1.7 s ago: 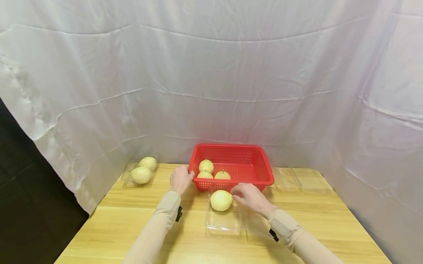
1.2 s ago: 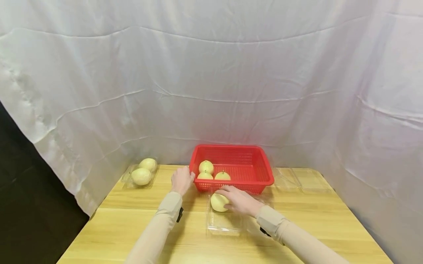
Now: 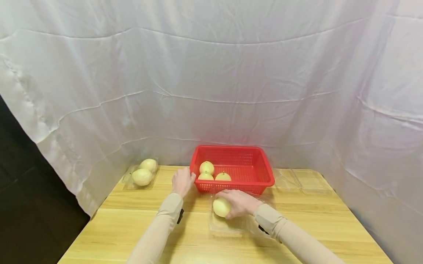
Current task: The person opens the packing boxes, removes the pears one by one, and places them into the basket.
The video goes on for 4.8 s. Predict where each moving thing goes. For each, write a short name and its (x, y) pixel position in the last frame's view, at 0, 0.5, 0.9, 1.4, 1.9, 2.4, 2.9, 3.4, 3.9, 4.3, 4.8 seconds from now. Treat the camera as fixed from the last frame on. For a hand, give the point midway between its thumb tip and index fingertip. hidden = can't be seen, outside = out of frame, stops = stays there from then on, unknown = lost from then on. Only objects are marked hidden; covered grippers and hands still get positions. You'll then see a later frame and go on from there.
pale yellow pear: (222, 207) (227, 201) (230, 197) (230, 193) (234, 177) (240, 169) (240, 171) (239, 174) (235, 178) (239, 178) (239, 178)
right hand: (222, 207) (227, 202) (229, 198) (229, 193) (232, 178) (238, 168) (239, 170) (239, 175) stops

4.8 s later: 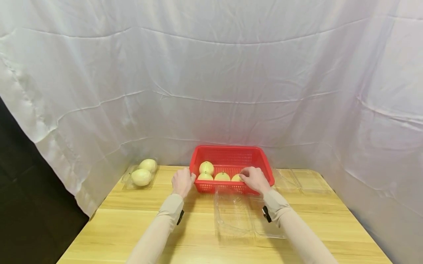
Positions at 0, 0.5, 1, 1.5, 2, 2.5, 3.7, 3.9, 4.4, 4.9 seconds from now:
clear plastic clamshell box: (251, 216) (251, 216) (251, 216) (251, 217) (253, 217) (264, 216) (300, 215) (306, 216) (311, 216) (311, 214)
right hand: (240, 175) (242, 180) (243, 197) (245, 203) (249, 203) (263, 207) (301, 207) (307, 209) (308, 206) (310, 204)

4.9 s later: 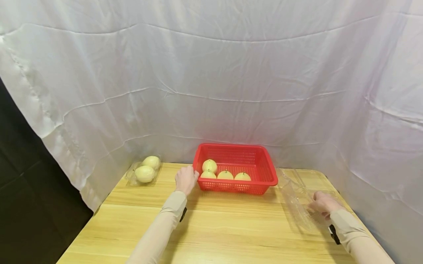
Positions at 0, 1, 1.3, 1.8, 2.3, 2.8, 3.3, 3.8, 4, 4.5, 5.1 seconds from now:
clear plastic clamshell box: (316, 216) (323, 208) stops
clear plastic clamshell box: (144, 171) (144, 171) (144, 171) (144, 171) (144, 169) (146, 169) (149, 170) (155, 174) (156, 175) (157, 176) (168, 187)
pale yellow pear: (152, 162) (152, 162) (152, 162) (152, 162) (152, 162) (152, 162) (155, 166) (163, 170) (163, 171) (165, 171) (178, 184)
pale yellow pear: (145, 174) (145, 174) (145, 174) (145, 174) (145, 174) (145, 174) (152, 174) (157, 179) (157, 179) (158, 181) (164, 192)
left hand: (196, 174) (196, 174) (195, 173) (182, 174) (155, 176) (153, 178) (154, 176) (159, 181) (159, 179) (162, 176) (167, 190)
right hand: (313, 204) (278, 179) (267, 183) (263, 183) (263, 184) (264, 185) (263, 185) (263, 185) (262, 185) (262, 184) (257, 185)

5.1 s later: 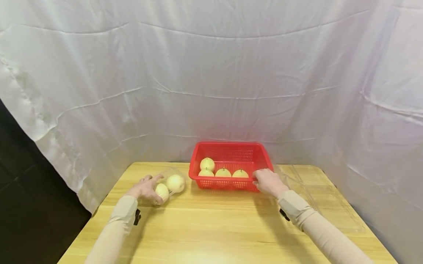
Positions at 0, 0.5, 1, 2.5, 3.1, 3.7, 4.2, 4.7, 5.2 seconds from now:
clear plastic clamshell box: (166, 186) (173, 196) (180, 201) (219, 211) (221, 211) stops
pale yellow pear: (175, 183) (183, 195) (190, 200) (225, 220) (225, 222) (224, 220) (221, 221) stops
pale yellow pear: (161, 192) (165, 202) (172, 207) (211, 205) (214, 204) (220, 200) stops
left hand: (165, 189) (167, 199) (176, 202) (209, 200) (208, 202) (214, 195) (215, 194) (216, 189) (214, 195)
right hand: (255, 183) (252, 183) (248, 182) (228, 208) (223, 211) (219, 219) (216, 220) (215, 218) (214, 216)

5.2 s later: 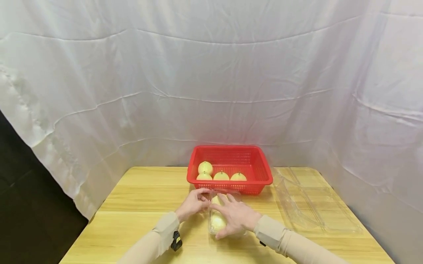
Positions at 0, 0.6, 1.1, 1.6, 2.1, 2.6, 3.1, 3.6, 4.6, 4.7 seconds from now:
clear plastic clamshell box: (222, 214) (224, 212) (224, 211) (225, 211) (224, 211) (227, 213) (238, 215) (242, 215) stops
left hand: (212, 199) (212, 219) (212, 226) (213, 217) (210, 208) (210, 207) (209, 209) (208, 209) (211, 200) (216, 201)
right hand: (212, 220) (215, 218) (215, 217) (216, 216) (219, 216) (228, 203) (255, 195) (273, 206) (256, 189) (257, 187)

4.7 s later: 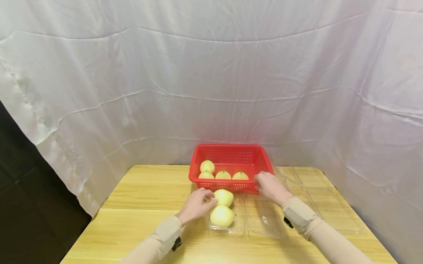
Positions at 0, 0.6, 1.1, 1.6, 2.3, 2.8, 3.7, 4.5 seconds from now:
pale yellow pear: (222, 216) (226, 216) (227, 217) (227, 217) (229, 215) (228, 205) (216, 181) (213, 163)
left hand: (217, 200) (229, 215) (231, 216) (231, 218) (232, 217) (233, 205) (219, 174) (217, 157)

